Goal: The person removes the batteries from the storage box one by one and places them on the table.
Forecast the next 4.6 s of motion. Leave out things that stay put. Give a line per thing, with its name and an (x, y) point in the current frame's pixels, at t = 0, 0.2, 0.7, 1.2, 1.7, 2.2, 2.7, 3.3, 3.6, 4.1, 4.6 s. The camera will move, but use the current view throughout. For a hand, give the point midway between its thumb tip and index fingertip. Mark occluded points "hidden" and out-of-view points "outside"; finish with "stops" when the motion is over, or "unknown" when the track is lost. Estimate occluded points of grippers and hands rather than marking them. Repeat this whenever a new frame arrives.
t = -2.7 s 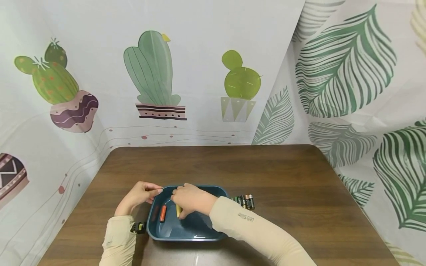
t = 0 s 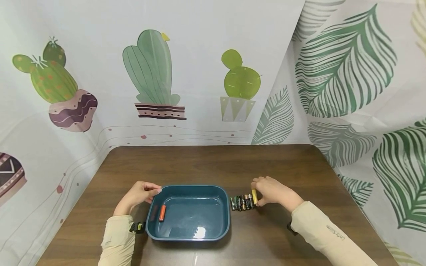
right hand: (257, 200) (258, 202) (256, 203) (257, 203) (257, 203) (253, 192) (219, 181) (182, 188) (173, 195) (166, 209) (164, 215)

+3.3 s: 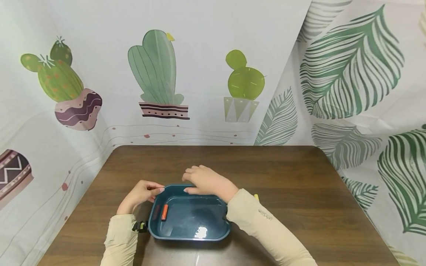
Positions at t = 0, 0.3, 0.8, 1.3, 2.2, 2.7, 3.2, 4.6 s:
orange battery: (164, 212) (164, 212) (164, 212) (164, 212) (164, 212) (172, 212) (178, 211) (208, 197)
right hand: (185, 187) (176, 195) (169, 208) (166, 214) (165, 214) (171, 215) (176, 213) (210, 200)

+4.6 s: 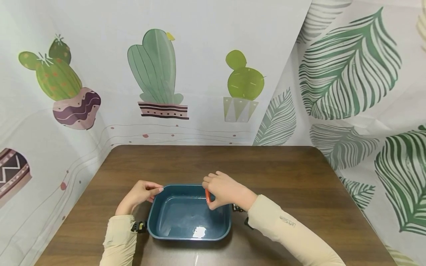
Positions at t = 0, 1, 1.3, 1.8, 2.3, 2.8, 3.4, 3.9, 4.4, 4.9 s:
orange battery: (208, 197) (238, 192) (248, 193) (261, 197) (261, 200) (260, 201) (260, 200) (260, 200) hidden hidden
right hand: (209, 199) (241, 196) (251, 197) (263, 200) (263, 203) (261, 203) (261, 203) (261, 202) (242, 202) unknown

